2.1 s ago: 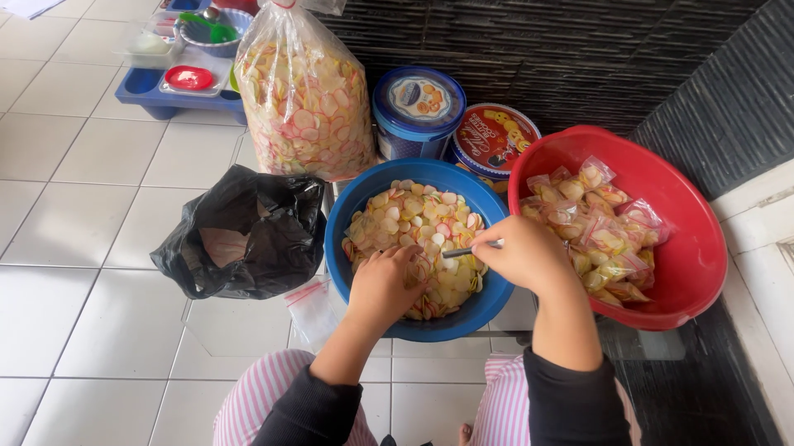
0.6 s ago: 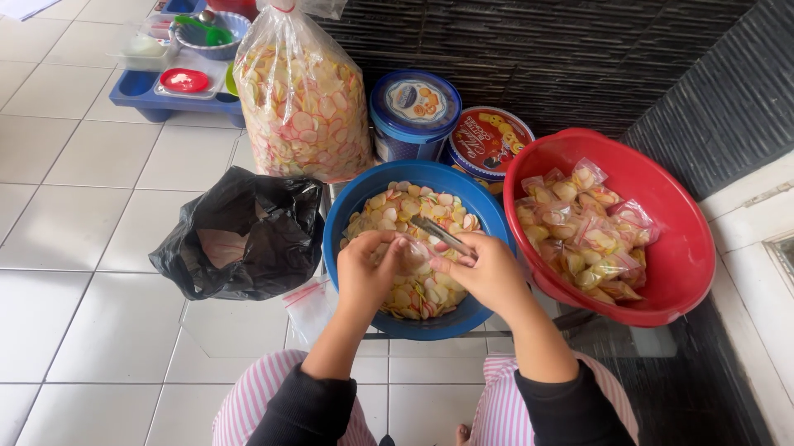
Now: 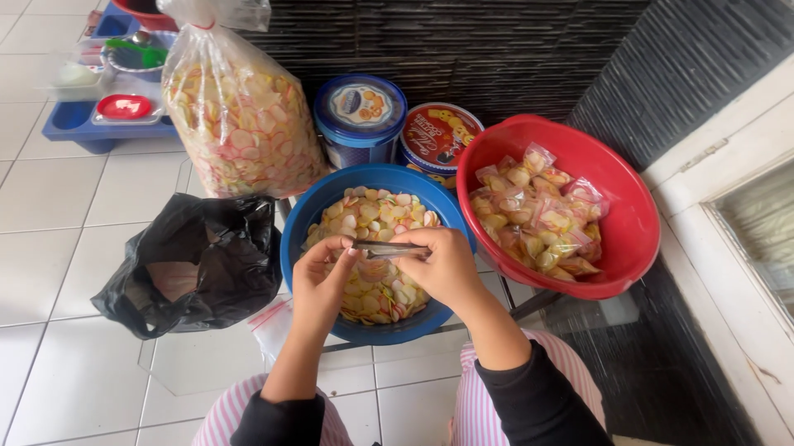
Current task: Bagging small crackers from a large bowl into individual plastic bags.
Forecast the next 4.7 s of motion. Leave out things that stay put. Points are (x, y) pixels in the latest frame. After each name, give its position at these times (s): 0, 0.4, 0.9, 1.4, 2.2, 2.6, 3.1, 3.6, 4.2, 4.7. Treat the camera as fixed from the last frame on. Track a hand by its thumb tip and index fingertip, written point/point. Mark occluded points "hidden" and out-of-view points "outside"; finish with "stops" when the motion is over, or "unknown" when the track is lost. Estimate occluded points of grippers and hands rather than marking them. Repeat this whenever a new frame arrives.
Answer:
metal tongs: (391, 248) (560, 170) (487, 175) (388, 260) (375, 243) (375, 255) (382, 255) (384, 251) (376, 299) (398, 240)
small clear bag of crackers: (376, 264) (499, 182) hidden hidden hidden hidden hidden hidden hidden hidden
small clear plastic bag: hidden hidden (341, 255) (374, 268) (369, 270) (374, 273) (378, 279) (372, 279) (360, 281) (354, 269)
left hand: (357, 253)/(357, 250) (330, 241)/(330, 226) (330, 254)/(340, 243) (359, 270)/(364, 270) (374, 265)/(376, 263) (360, 263)/(353, 279) (395, 297)/(387, 248) (390, 296)/(373, 260) (372, 296)/(374, 268) (367, 285)/(358, 255)
right hand: (392, 259)/(388, 242) (526, 176)/(532, 173) (476, 197)/(472, 188) (390, 257)/(379, 248) (373, 261)/(383, 267) (396, 262)/(391, 257) (386, 272)/(410, 279) (386, 269)/(401, 273) (381, 282)/(371, 276) (396, 262)/(407, 251)

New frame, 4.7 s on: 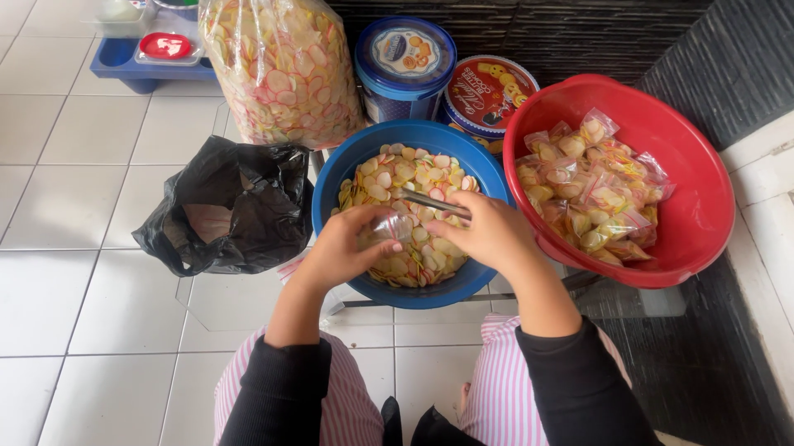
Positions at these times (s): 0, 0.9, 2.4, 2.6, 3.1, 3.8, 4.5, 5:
metal tongs: (437, 204) (464, 224) (462, 239) (459, 245) (476, 223) (469, 226) (462, 219) (462, 224)
small clear plastic bag: (388, 230) (392, 230) (373, 202) (376, 204) (384, 204) (407, 237) (404, 230) (386, 209)
left hand: (400, 248)/(394, 216) (408, 254)/(403, 209) (377, 208)/(369, 171) (384, 211)/(375, 176) (398, 217)/(386, 179) (425, 257)/(424, 214) (424, 246)/(409, 206) (405, 223)/(382, 191)
right hand: (434, 227)/(446, 217) (478, 224)/(474, 221) (465, 238)/(469, 242) (456, 246)/(467, 242) (480, 223)/(477, 217) (482, 224)/(479, 223) (463, 219)/(463, 215) (459, 228)/(465, 220)

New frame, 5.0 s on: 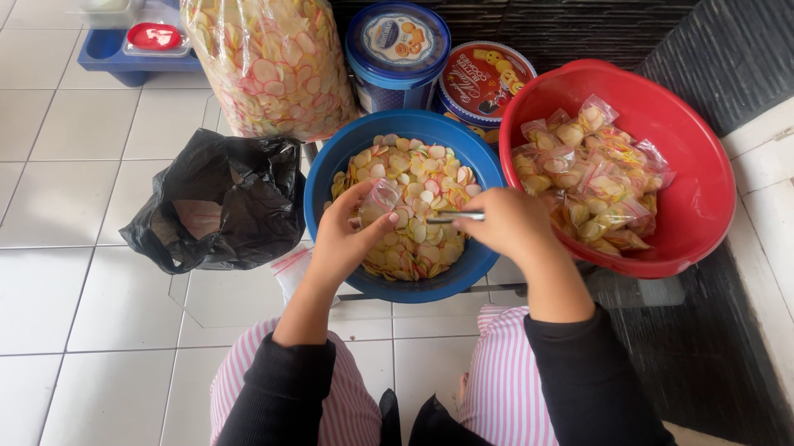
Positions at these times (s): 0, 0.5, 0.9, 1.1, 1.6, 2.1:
metal tongs: (457, 217) (432, 234) (467, 205) (457, 208) (458, 201) hidden
small clear plastic bag: (378, 202) (386, 207) (388, 212) (393, 219) (379, 201) (379, 203)
left hand: (398, 216)/(374, 183) (406, 219)/(380, 187) (406, 229)/(387, 190) (412, 238)/(403, 194) (401, 211)/(376, 181) (399, 215)/(374, 185)
right hand: (454, 221)/(460, 213) (440, 230)/(444, 236) (481, 202)/(475, 195) (470, 208)/(464, 198) (452, 206)/(459, 197) (441, 225)/(447, 231)

